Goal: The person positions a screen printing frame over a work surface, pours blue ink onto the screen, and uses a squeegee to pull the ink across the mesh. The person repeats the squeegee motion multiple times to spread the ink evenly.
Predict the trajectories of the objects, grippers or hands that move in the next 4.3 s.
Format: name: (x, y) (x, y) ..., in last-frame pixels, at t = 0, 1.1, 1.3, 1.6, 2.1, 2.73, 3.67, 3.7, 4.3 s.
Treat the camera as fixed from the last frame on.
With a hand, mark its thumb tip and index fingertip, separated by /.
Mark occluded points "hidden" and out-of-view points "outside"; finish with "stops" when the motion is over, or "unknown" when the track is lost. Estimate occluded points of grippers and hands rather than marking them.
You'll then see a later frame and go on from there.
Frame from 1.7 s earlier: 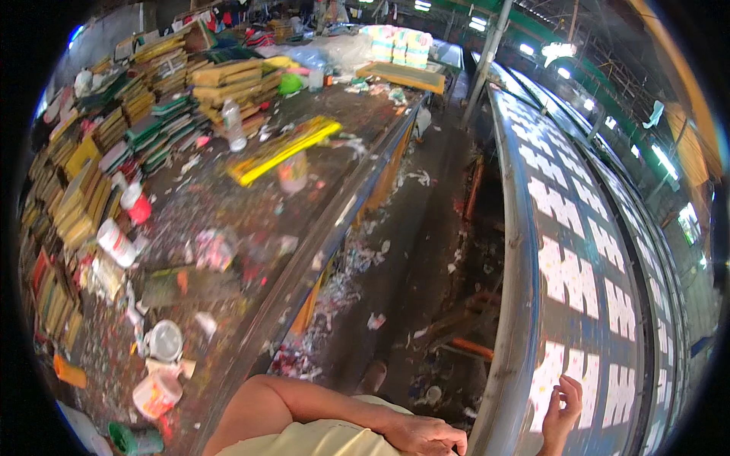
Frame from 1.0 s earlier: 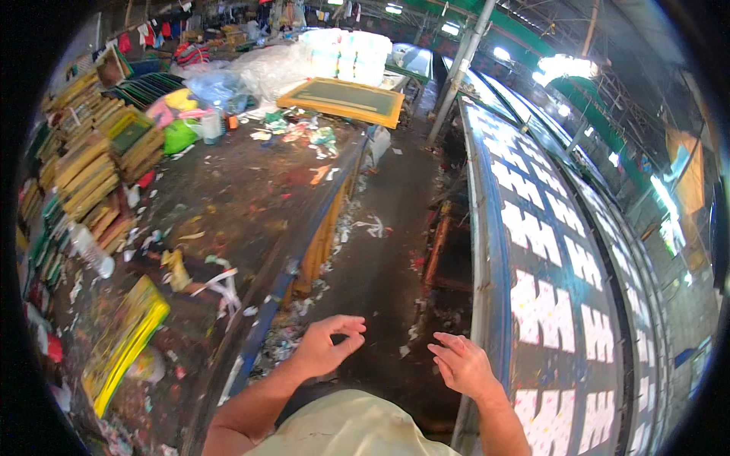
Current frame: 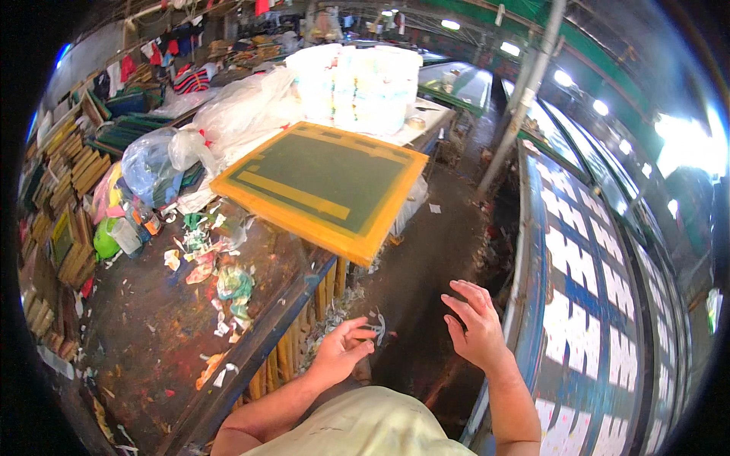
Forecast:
wooden screen printing frame with green mesh: (319, 182) (330, 179) (335, 149) (317, 113) (165, 203) (178, 251) (409, 113) (419, 114) (515, 130)
left hand: (370, 343)/(365, 322) (334, 266)/(341, 267) (341, 267)/(351, 272) (322, 201)/(296, 183) (193, 7)/(164, 32) (115, 69)/(93, 74) (310, 99)/(298, 89) (327, 97)/(318, 86) (462, 97)/(462, 91)
right hand: (451, 319)/(447, 299) (415, 156)/(412, 156) (418, 115)/(418, 109) (394, 88)/(392, 59) (358, 212)/(334, 143) (335, 235)/(322, 253) (505, 184)/(502, 180) (512, 188)/(509, 184) (560, 202)/(562, 205)

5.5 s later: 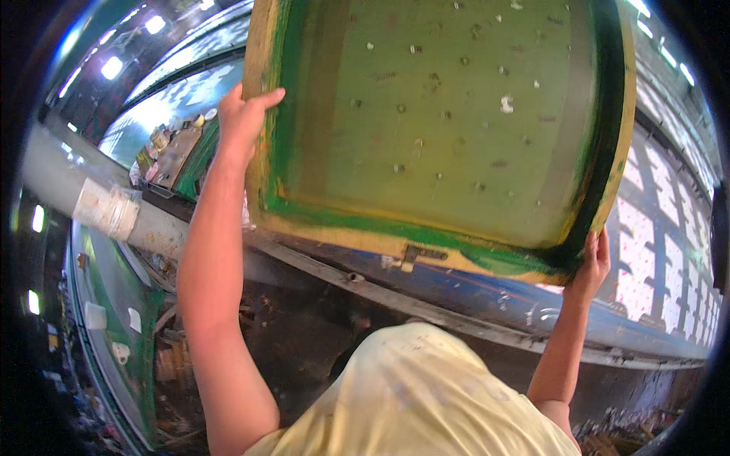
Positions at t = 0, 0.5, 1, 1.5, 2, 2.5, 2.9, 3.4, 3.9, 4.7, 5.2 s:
wooden screen printing frame with green mesh: (439, 120) (402, 139) (403, 161) (407, 169) (411, 176) (411, 178) (414, 177) (415, 178) (420, 177) (409, 193) (351, 132)
left hand: (278, 92)/(269, 80) (302, 136)/(301, 126) (307, 166)/(307, 155) (311, 171)/(309, 161) (318, 176)/(311, 166) (317, 175)/(309, 164) (309, 174)/(305, 162) (308, 183)/(310, 163) (304, 183)/(306, 163) (308, 182)/(307, 163) (310, 168)/(296, 146)
right hand: (591, 232)/(593, 217) (488, 256)/(513, 244) (489, 280)/(510, 262) (491, 281)/(509, 263) (495, 283)/(513, 266) (493, 279)/(515, 269) (492, 285)/(513, 272) (490, 292)/(513, 274) (485, 292)/(510, 276) (516, 300)/(528, 288) (482, 329)/(498, 313)

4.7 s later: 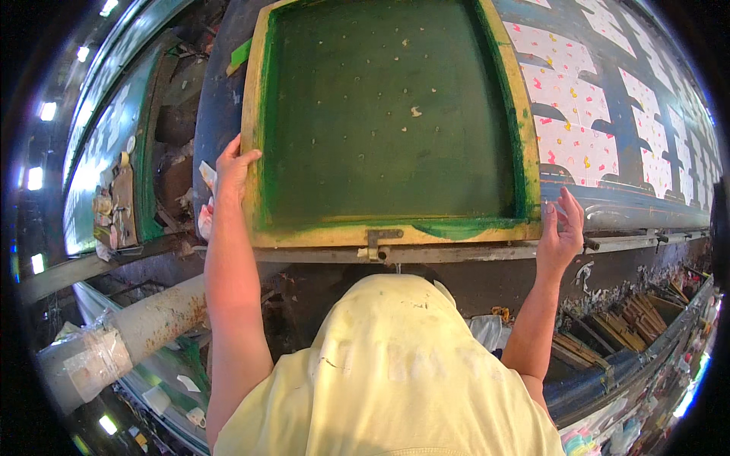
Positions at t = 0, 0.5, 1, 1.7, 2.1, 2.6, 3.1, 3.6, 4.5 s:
wooden screen printing frame with green mesh: (382, 114) (338, 71) stops
left hand: (259, 155)/(248, 134) (252, 140)/(226, 126) (259, 298)/(252, 290) (205, 337)/(194, 331) (193, 341)/(187, 337) (172, 327)/(167, 324) (140, 220)/(135, 212) (139, 120)/(126, 105) (247, 4)/outside
right hand: (551, 207)/(561, 191) (530, 258)/(545, 240) (354, 296)/(334, 292) (209, 351)/(193, 359) (155, 370)/(145, 372) (155, 339)/(148, 346) (125, 208)/(113, 210) (143, 128)/(130, 125) (193, 17)/(206, 6)

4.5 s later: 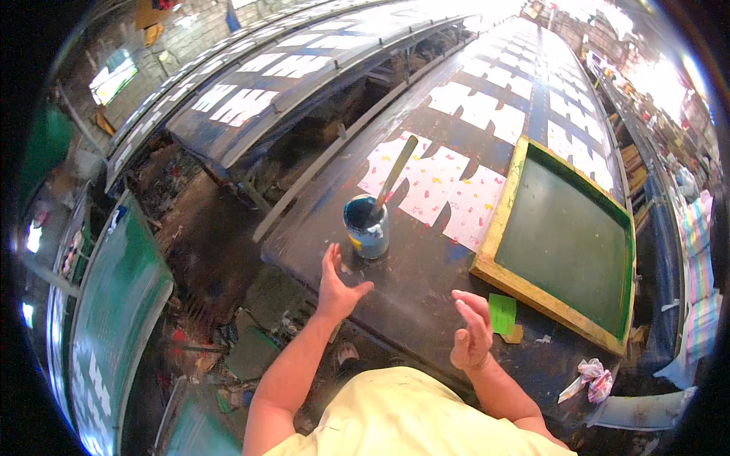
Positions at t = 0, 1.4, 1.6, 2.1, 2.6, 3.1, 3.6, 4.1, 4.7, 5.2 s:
yellow-labelled can of blue ink: (366, 228) (448, 402) (469, 451) outside outside hidden hidden hidden (689, 329) (676, 296)
wooden stirring stick: (392, 178) outside outside outside hidden hidden hidden hidden hidden (693, 291)
left hand: (371, 284)/(331, 244) (436, 407)/(472, 373) (450, 443)/(494, 424) outside outside outside unknown
right hand: (457, 330)/(456, 303) outside unknown

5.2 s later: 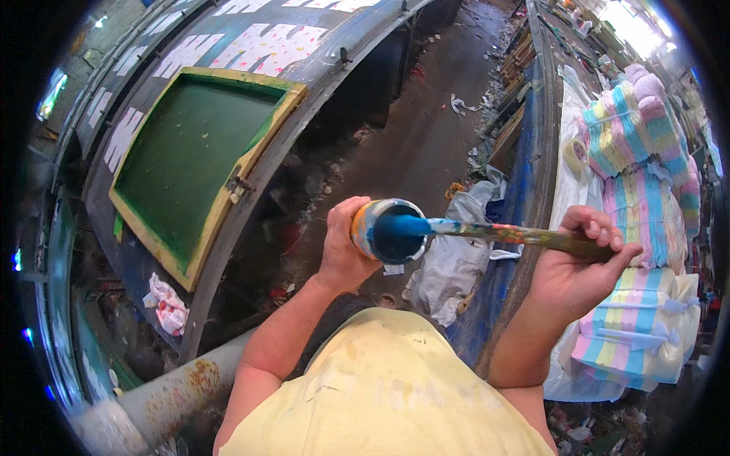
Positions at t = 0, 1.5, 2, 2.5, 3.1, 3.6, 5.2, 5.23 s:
yellow-labelled can of blue ink: (388, 230) (462, 17) (469, 5) outside outside outside outside outside
wooden stirring stick: (502, 234) outside outside outside outside outside outside outside
left hand: (392, 251)/(371, 202) (461, 43)/(449, 13) (469, 26)/(459, 5) (473, 15)/outside outside outside outside outside
right hand: (641, 250)/(613, 252) outside outside outside outside outside outside/(567, 2) outside/(567, 1)

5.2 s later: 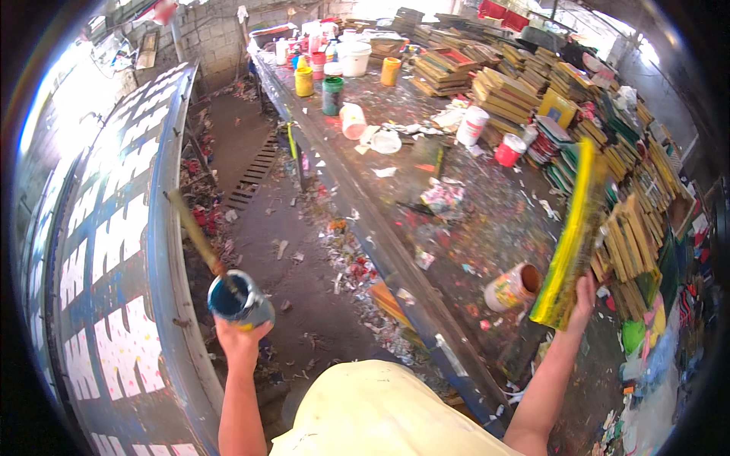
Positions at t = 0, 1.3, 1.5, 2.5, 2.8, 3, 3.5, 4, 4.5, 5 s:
yellow-labelled can of blue ink: (240, 301) (172, 88) (185, 72) (233, 40) (264, 39) stops
wooden stirring stick: (201, 242) (166, 57) (182, 44) (230, 28) (268, 25) (280, 28) (275, 22) stops
yellow squeegee: (573, 236) (301, 6) (295, 12) (270, 11) (262, 13) (266, 14) (268, 13) (267, 5) (270, 15) (272, 15)
small wet brown rag: hidden hidden hidden hidden hidden hidden hidden (281, 38) (287, 11) (289, 11)
left hand: (270, 328)/(234, 297) (180, 104)/(169, 101) (193, 87)/(185, 83) (234, 51)/(237, 44) (261, 47)/(268, 42) (269, 51)/(278, 45) (271, 37)/(273, 37) (280, 38)/(281, 38) (287, 9)/(288, 11) (287, 12)/(289, 14)
right hand: (582, 279)/(577, 260) (313, 15)/(331, 15) (307, 16)/(324, 19) (274, 21)/(284, 22) (264, 21)/(268, 20) (266, 21)/(270, 21) (264, 14)/(268, 14) (264, 14)/(268, 10) (273, 22)/(276, 21) (273, 24)/(278, 20)

